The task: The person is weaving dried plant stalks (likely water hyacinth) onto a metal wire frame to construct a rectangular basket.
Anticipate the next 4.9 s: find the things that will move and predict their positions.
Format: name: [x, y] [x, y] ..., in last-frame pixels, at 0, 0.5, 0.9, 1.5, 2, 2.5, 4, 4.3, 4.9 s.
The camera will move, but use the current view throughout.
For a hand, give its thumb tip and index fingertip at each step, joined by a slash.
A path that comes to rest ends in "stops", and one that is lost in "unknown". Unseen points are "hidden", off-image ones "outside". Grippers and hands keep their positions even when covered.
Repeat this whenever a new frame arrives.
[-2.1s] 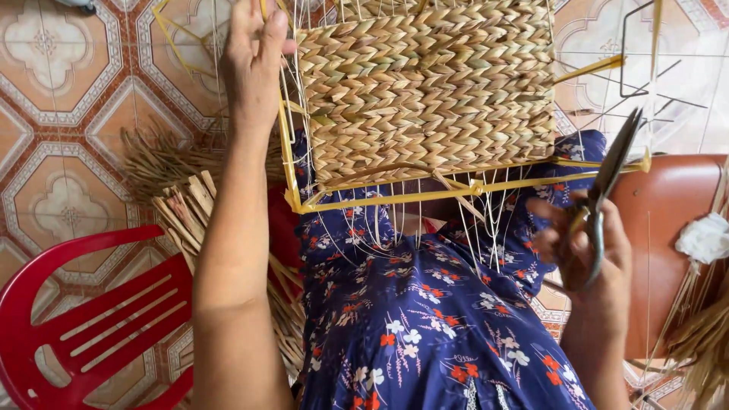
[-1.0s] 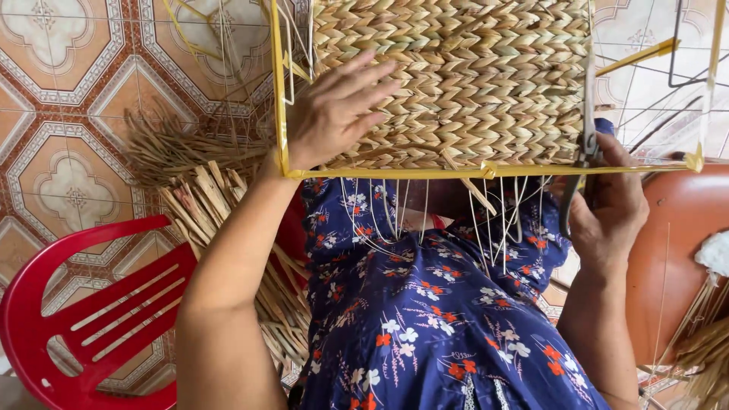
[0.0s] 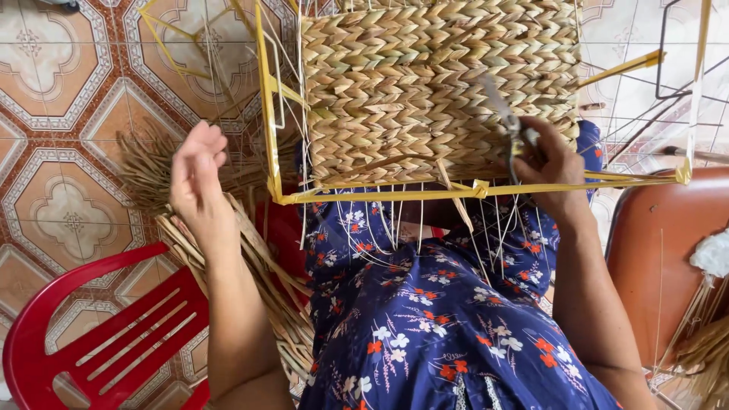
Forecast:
woven basket on yellow wire frame: [442, 91] [446, 63] [461, 85] [455, 75] [457, 81] [461, 78] [438, 83] [441, 82] [441, 97]
metal scissors: [510, 123] [622, 86] [618, 162] [504, 115] [479, 89] [482, 92] [457, 114] [469, 135] [450, 147]
left hand: [203, 153]/[208, 134] [246, 90]/[213, 17] [195, 135]/[163, 63] [282, 96]/[271, 49] [284, 114]/[269, 68] [284, 156]/[269, 110] [316, 231]/[288, 194] [314, 230]/[286, 194] [303, 229]/[274, 190]
right hand: [515, 162]/[526, 123] [585, 111]/[636, 73] [584, 193]/[628, 151] [498, 152]/[520, 112] [480, 125]/[494, 86] [484, 130]/[496, 84] [466, 151]/[468, 105] [479, 166]/[480, 120] [471, 174]/[458, 131]

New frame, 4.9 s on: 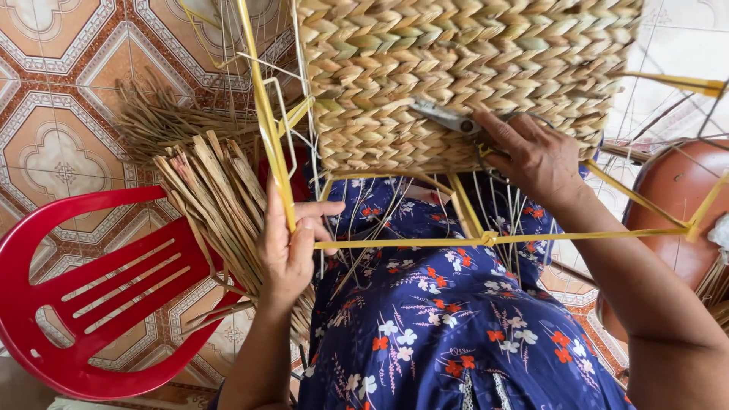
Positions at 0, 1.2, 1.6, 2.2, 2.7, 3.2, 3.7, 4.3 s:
woven basket on yellow wire frame: [467, 74] [472, 101] [478, 101] [474, 106] [470, 102] [477, 102] stops
metal scissors: [467, 126] [515, 146] [478, 151] [470, 146] [427, 126] [418, 124] [417, 131] [410, 133]
left hand: [301, 215]/[271, 172] [386, 131]/[401, 106] [410, 122]/[406, 112] [369, 98]/[365, 101] [356, 114]/[352, 86] [357, 99]/[356, 97] [356, 102]/[358, 85] [358, 98]/[354, 96]
right hand: [486, 158]/[478, 109] [527, 183]/[534, 137] [494, 186]/[487, 139] [483, 178]/[480, 132] [445, 161]/[435, 109] [441, 160]/[421, 113] [427, 173]/[418, 113] [420, 176]/[414, 121]

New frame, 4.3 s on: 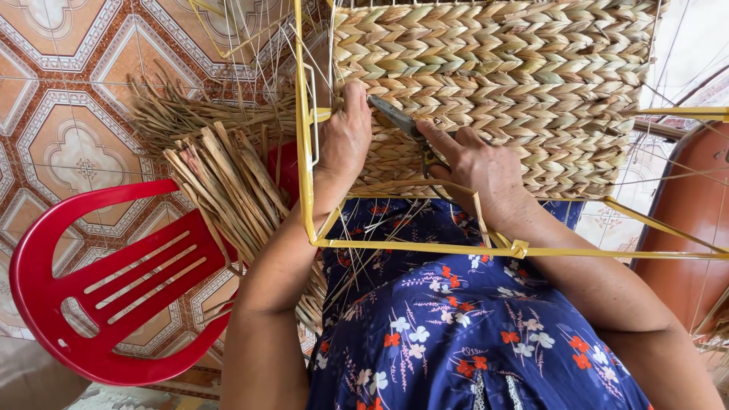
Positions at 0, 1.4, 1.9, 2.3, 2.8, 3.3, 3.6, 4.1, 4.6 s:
metal scissors: [417, 132] [419, 133] [441, 119] [447, 118] [444, 116] [437, 116] [457, 125] [459, 114] [466, 158]
left hand: [364, 95]/[359, 93] [365, 107]/[362, 110] [374, 111]/[367, 111] [379, 80]/[383, 77] [378, 68]/[376, 68] [383, 76]/[378, 70] [390, 108]/[386, 84] [310, 163]/[314, 154] [294, 152]/[301, 152]
right hand: [428, 176]/[422, 120] [435, 167]/[423, 114] [455, 158]/[449, 109] [460, 155]/[451, 107] [455, 154]/[448, 105] [450, 157]/[445, 105] [464, 162]/[459, 114] [472, 154]/[466, 104] [484, 191]/[474, 148]

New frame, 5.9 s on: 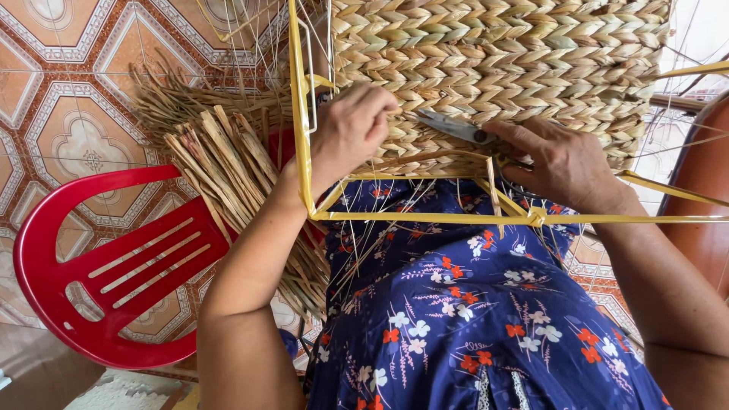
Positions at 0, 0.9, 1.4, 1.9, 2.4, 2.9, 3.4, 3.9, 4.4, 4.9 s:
woven basket on yellow wire frame: [492, 77] [492, 76] [487, 70] [490, 65] [482, 66] stops
metal scissors: [480, 136] [463, 142] [425, 140] [442, 142] [407, 153] [402, 153] [400, 155] [403, 152] [394, 151] [391, 152]
long bent dried stalk: [458, 153] [458, 153] [458, 153] [453, 145] [431, 112] [426, 107] [416, 77] [346, 68] stops
left hand: [378, 105]/[383, 111] [399, 144]/[394, 133] [378, 130]/[370, 132] [386, 152]/[384, 137] [365, 160]/[361, 147] [365, 157]/[362, 144] [364, 145]/[357, 139] [297, 145]/[288, 139] [330, 163]/[320, 159] [332, 154]/[325, 157]
right hand: [501, 168]/[488, 122] [491, 171]/[467, 125] [462, 167]/[425, 126] [487, 164]/[460, 127] [442, 169]/[403, 138] [439, 175]/[401, 139] [436, 174]/[396, 141] [442, 173]/[401, 132] [428, 175]/[389, 136] [426, 176]/[386, 135]

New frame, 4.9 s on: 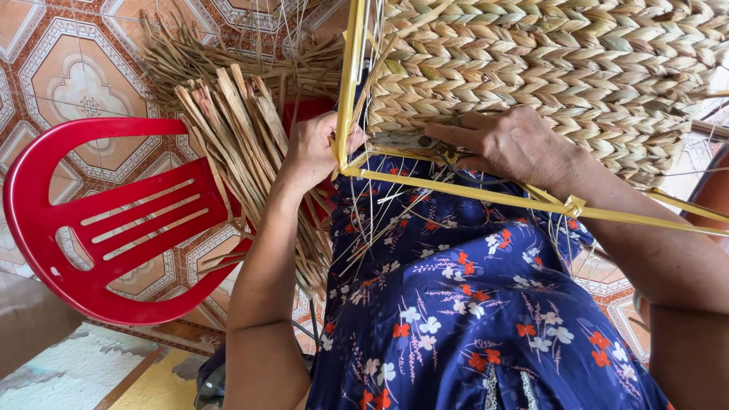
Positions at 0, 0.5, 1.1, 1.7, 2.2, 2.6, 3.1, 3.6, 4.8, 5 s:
woven basket on yellow wire frame: [538, 66] [550, 71] [543, 74] [545, 76] [546, 75] [545, 76] [544, 76] [545, 80] [551, 89] [554, 92]
metal scissors: [425, 141] [550, 78] [500, 137] [481, 133] [469, 132] [480, 131] [473, 139] [469, 140] [561, 168] [549, 165]
long bent dried stalk: [393, 43] [272, 37] hidden hidden hidden hidden hidden hidden hidden hidden
left hand: [363, 135]/[354, 137] [243, 117]/[245, 115] [384, 203]/[401, 188] [406, 125]/[406, 119] [406, 122]/[402, 116] [396, 123]/[400, 110] [392, 130]/[387, 119] [393, 134]/[392, 116] [462, 138]/[456, 128] [469, 147]/[460, 133]
right hand: [456, 170]/[424, 122] [562, 111]/[560, 68] [534, 165]/[506, 121] [513, 159]/[482, 116] [501, 162]/[474, 117] [510, 163]/[482, 117] [501, 163]/[470, 121] [498, 166]/[470, 124] [577, 206]/[580, 155] [566, 198]/[562, 151]

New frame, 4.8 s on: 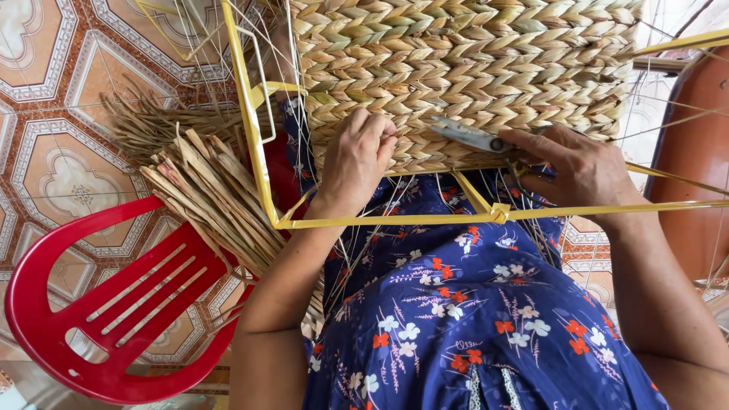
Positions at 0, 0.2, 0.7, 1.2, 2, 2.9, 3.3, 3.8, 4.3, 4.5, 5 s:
metal scissors: [496, 145] [481, 146] [453, 146] [481, 128] [460, 149] [470, 142] [485, 143] [493, 144] [467, 136] [464, 139] [507, 94]
left hand: [396, 140]/[386, 134] [405, 148]/[390, 138] [388, 137]/[378, 141] [377, 136]/[370, 139] [400, 141]/[389, 143] [397, 132]/[388, 131] [386, 122]/[377, 123] [420, 113]/[412, 113] [422, 118]/[415, 116] [413, 111]/[410, 112] [440, 30]/[437, 14]
right hand: [523, 177]/[508, 129] [508, 172]/[487, 131] [487, 171]/[454, 131] [506, 160]/[486, 115] [493, 176]/[462, 132] [496, 171]/[474, 127] [505, 182]/[488, 135] [515, 179]/[503, 132] [491, 172]/[474, 120] [490, 173]/[475, 124] [512, 141]/[521, 89]

